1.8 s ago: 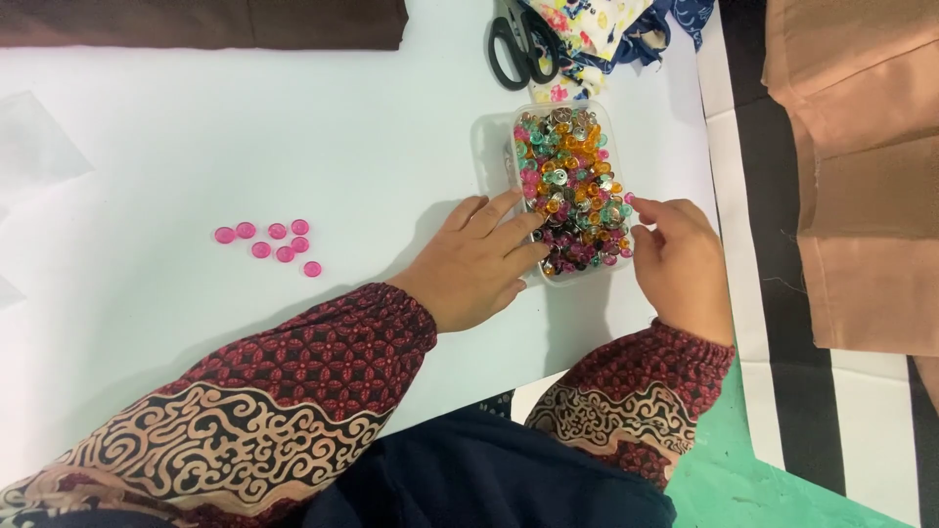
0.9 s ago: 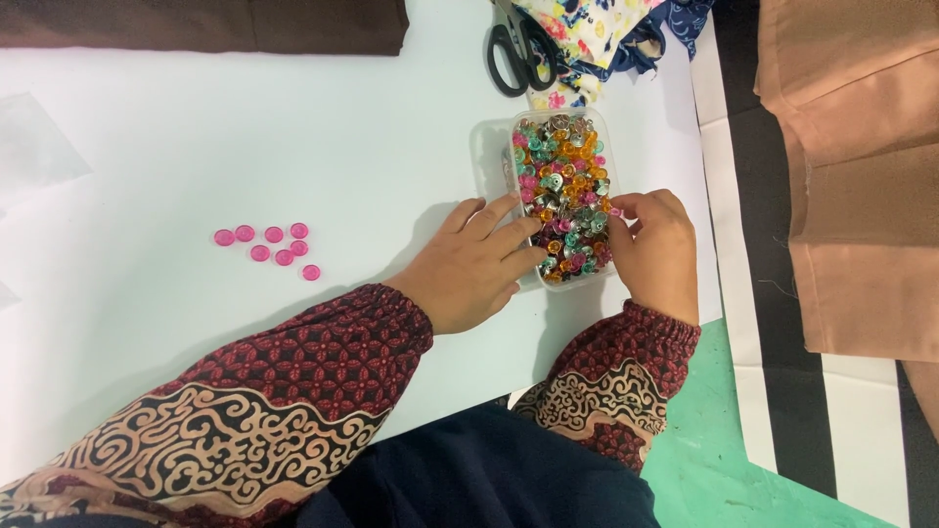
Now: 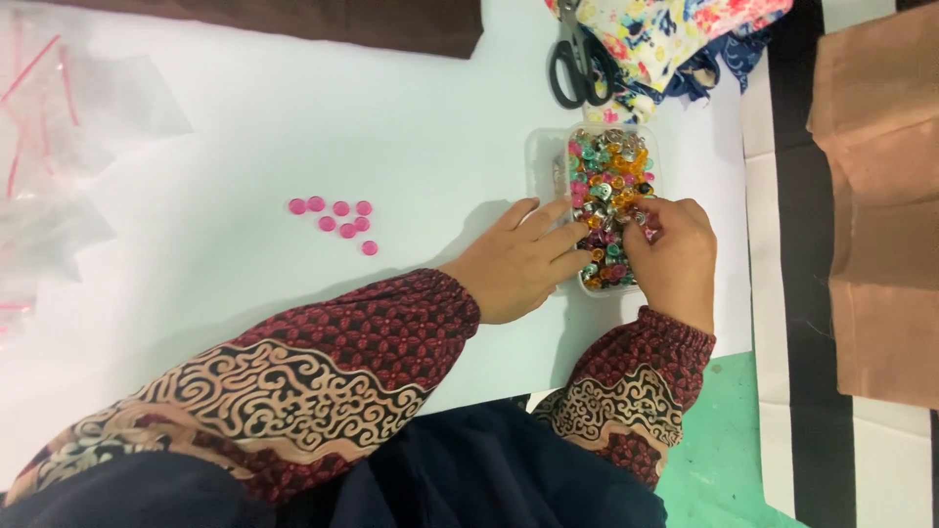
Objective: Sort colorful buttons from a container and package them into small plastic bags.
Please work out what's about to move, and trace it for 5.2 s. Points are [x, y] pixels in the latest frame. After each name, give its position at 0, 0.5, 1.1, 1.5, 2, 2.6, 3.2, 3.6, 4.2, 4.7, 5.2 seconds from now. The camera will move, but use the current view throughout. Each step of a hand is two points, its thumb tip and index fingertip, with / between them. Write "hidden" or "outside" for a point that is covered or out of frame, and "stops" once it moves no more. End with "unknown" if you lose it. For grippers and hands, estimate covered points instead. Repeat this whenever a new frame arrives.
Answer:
small clear zip bag: hidden [117, 86] [117, 86] [117, 86] [117, 86] [117, 86] [117, 86] [117, 86] [117, 86] [72, 68] [260, 103]
pink button: [651, 232] [513, 206] [309, 168] hidden hidden hidden hidden hidden hidden hidden hidden
left hand: [553, 285]/[584, 255] [563, 314]/[573, 305] [251, 149]/[268, 145] [284, 182]/[297, 177] [269, 194]/[296, 175] [268, 204]/[299, 187] [280, 212]/[292, 194] [292, 230]/[295, 196] [204, 186]/[192, 175] [119, 168]/[133, 162] [199, 128]/[190, 100]
right hand: [636, 224]/[643, 207] [640, 220]/[652, 211] [313, 173]/[308, 162] [312, 196]/[303, 186] [347, 248]/[334, 198] [357, 235]/[336, 201] [340, 237]/[319, 183] [329, 242]/[312, 180] [269, 205]/[273, 181] [172, 189]/[169, 151] [278, 104]/[274, 101]

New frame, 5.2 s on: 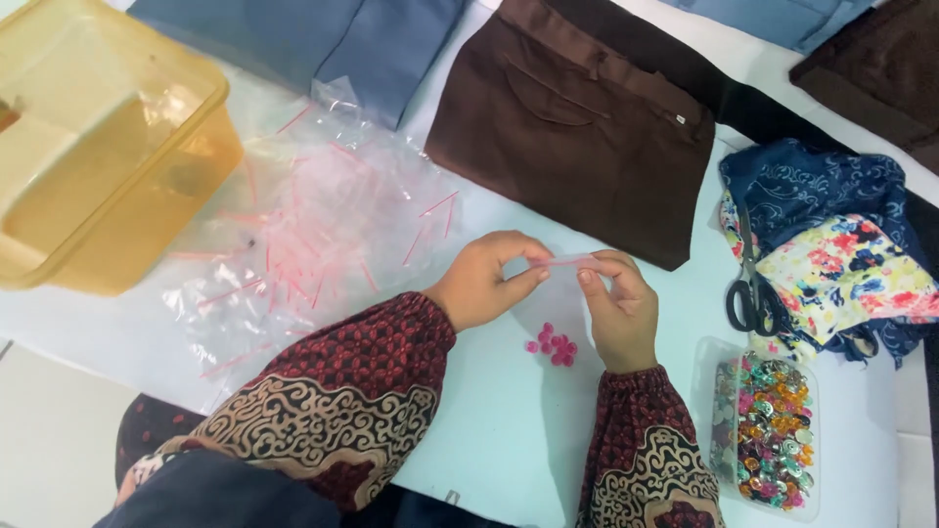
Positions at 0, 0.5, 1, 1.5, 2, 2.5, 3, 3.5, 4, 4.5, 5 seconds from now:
small clear zip bag: [562, 264] [549, 272] [547, 280] [552, 280] [546, 284] [540, 292] [546, 296] [534, 308] stops
left hand: [547, 273]/[552, 259] [541, 264]/[527, 269] [543, 272]/[535, 274] [547, 277]/[538, 274] [537, 283]/[532, 282] [539, 285]/[529, 285] [555, 295]/[531, 290] [538, 338]/[565, 269] [534, 330]/[550, 282] [544, 341]/[554, 285] [547, 346]/[556, 288]
right hand: [584, 271]/[581, 269] [569, 286]/[567, 268] [559, 283]/[562, 285] [559, 284]/[573, 291] [556, 285]/[560, 289] [546, 288]/[549, 291] [556, 290]/[549, 297] [527, 304]/[539, 290] [536, 305]/[542, 296] [583, 360]/[577, 336] [576, 351]/[574, 335]

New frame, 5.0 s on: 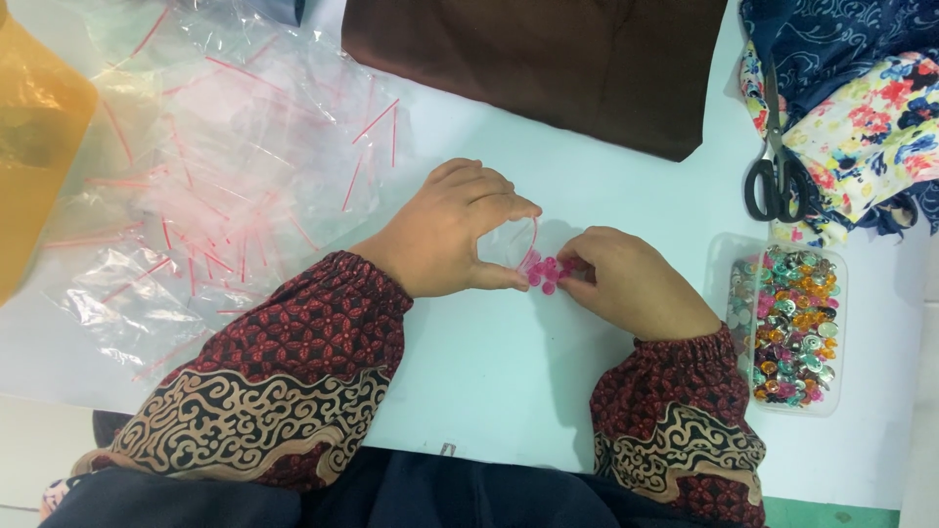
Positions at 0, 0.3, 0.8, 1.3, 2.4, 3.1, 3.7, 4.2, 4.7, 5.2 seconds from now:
small clear zip bag: [508, 245] [512, 250] [519, 257] [506, 231] [512, 250] [504, 226] [515, 250] [508, 240] [504, 231] [502, 228]
left hand: [526, 284]/[531, 212] [527, 293]/[534, 219] [536, 303]/[548, 231] [535, 280]/[542, 198] [534, 299]/[546, 226] [530, 271]/[537, 193] [539, 301]/[552, 225] [529, 288]/[542, 210] [526, 280]/[536, 201] [526, 276]/[535, 200]
right hand: [563, 281]/[560, 261] [565, 267]/[564, 241] [563, 267]/[565, 248] [560, 288]/[548, 257] [555, 264]/[559, 242] [551, 286]/[545, 269] [543, 261]/[549, 250] [538, 260]/[518, 252] [534, 265]/[520, 253] [523, 283]/[517, 269]

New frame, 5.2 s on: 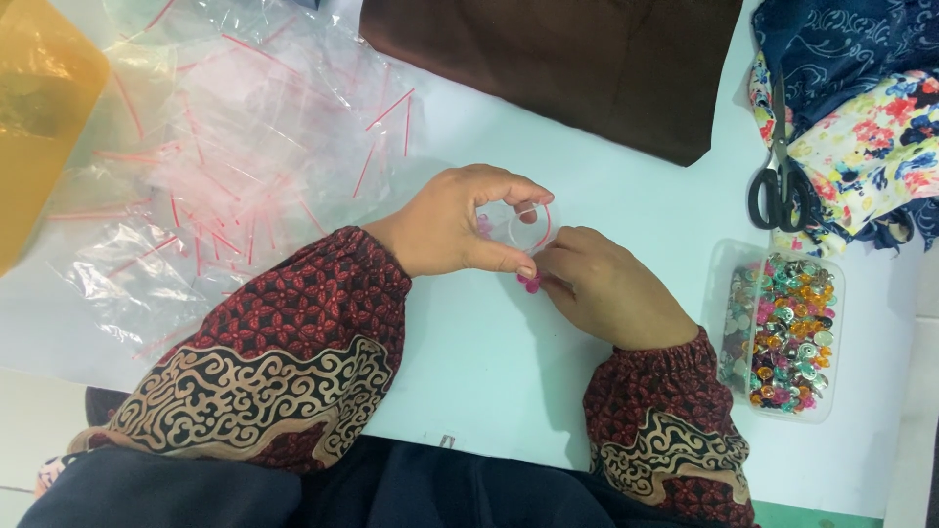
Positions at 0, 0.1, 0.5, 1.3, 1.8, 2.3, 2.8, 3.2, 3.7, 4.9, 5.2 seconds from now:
small clear zip bag: [515, 224] [515, 225] [518, 234] [520, 230] [517, 234] [527, 255] [539, 245] [556, 220] [565, 214] [556, 221] [552, 218]
left hand: [536, 274]/[548, 199] [536, 275]/[548, 201] [538, 282]/[551, 212] [538, 279]/[551, 199] [539, 285]/[554, 209] [543, 308]/[561, 236] [544, 267]/[567, 242] [533, 230]/[548, 227] [544, 244]/[549, 210] [535, 223]/[550, 223] [526, 218]/[540, 216]
right hand: [531, 281]/[526, 266] [534, 279]/[528, 264] [578, 242]/[582, 229] [526, 301]/[522, 275] [579, 249]/[591, 241] [585, 256]/[571, 235] [572, 252]/[582, 249] [580, 235]/[611, 192] [547, 237]/[571, 204] [536, 236]/[543, 222] [548, 229]/[547, 221]

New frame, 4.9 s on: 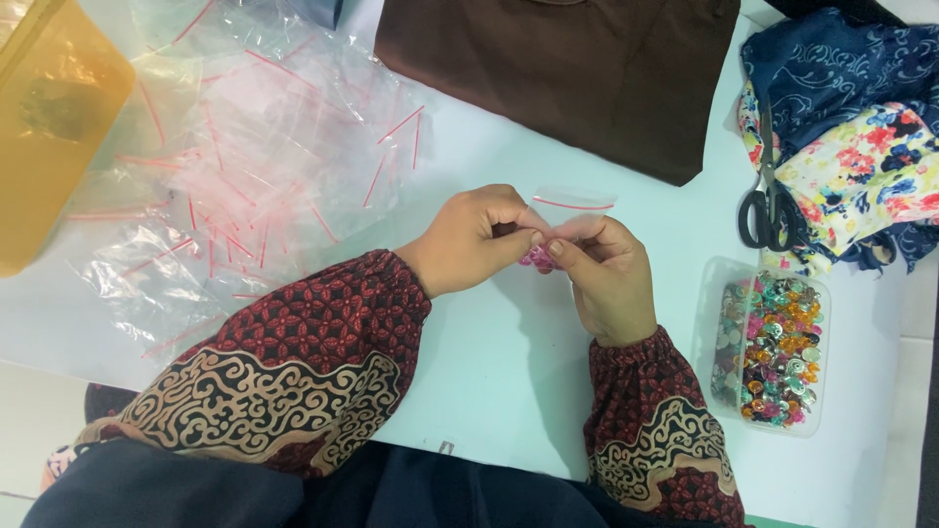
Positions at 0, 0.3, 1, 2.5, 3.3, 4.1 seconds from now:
small clear zip bag: [560, 230] [556, 228] [550, 235] [540, 246] [534, 239] [506, 323]
left hand: [541, 232]/[556, 232] [532, 227]/[545, 225] [522, 232]/[545, 222] [533, 228]/[548, 216] [528, 210]/[540, 215] [466, 324]/[495, 324]
right hand: [541, 245]/[548, 231] [552, 238]/[552, 231] [553, 240]/[559, 228] [558, 237]/[563, 232] [578, 226]/[577, 224] [535, 312]/[530, 300]

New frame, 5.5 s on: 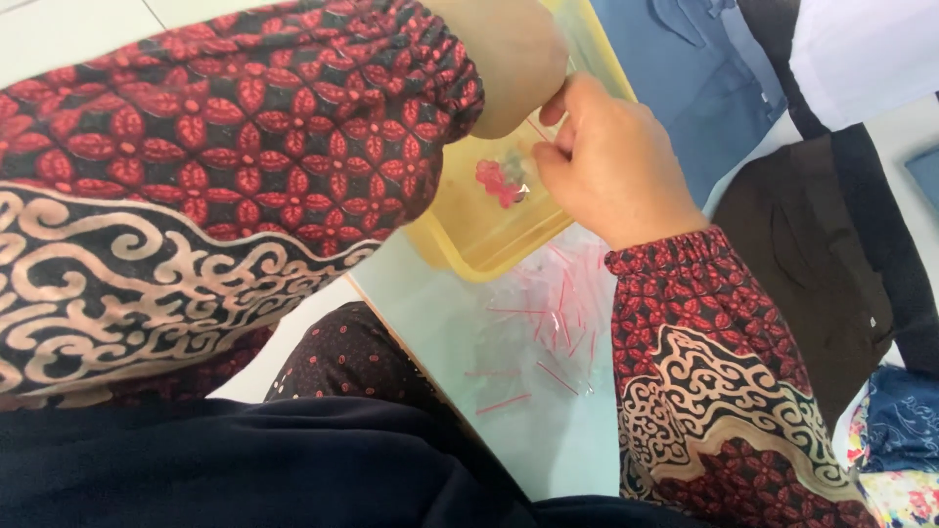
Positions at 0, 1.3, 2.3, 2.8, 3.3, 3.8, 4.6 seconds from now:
left hand: [544, 42]/[556, 39] outside/[629, 510] [709, 494]/[713, 487] outside/[721, 523] outside outside outside
right hand: [550, 148]/[555, 123] [634, 503]/[644, 512] [729, 486]/[731, 495] [741, 522]/[739, 518] outside outside outside

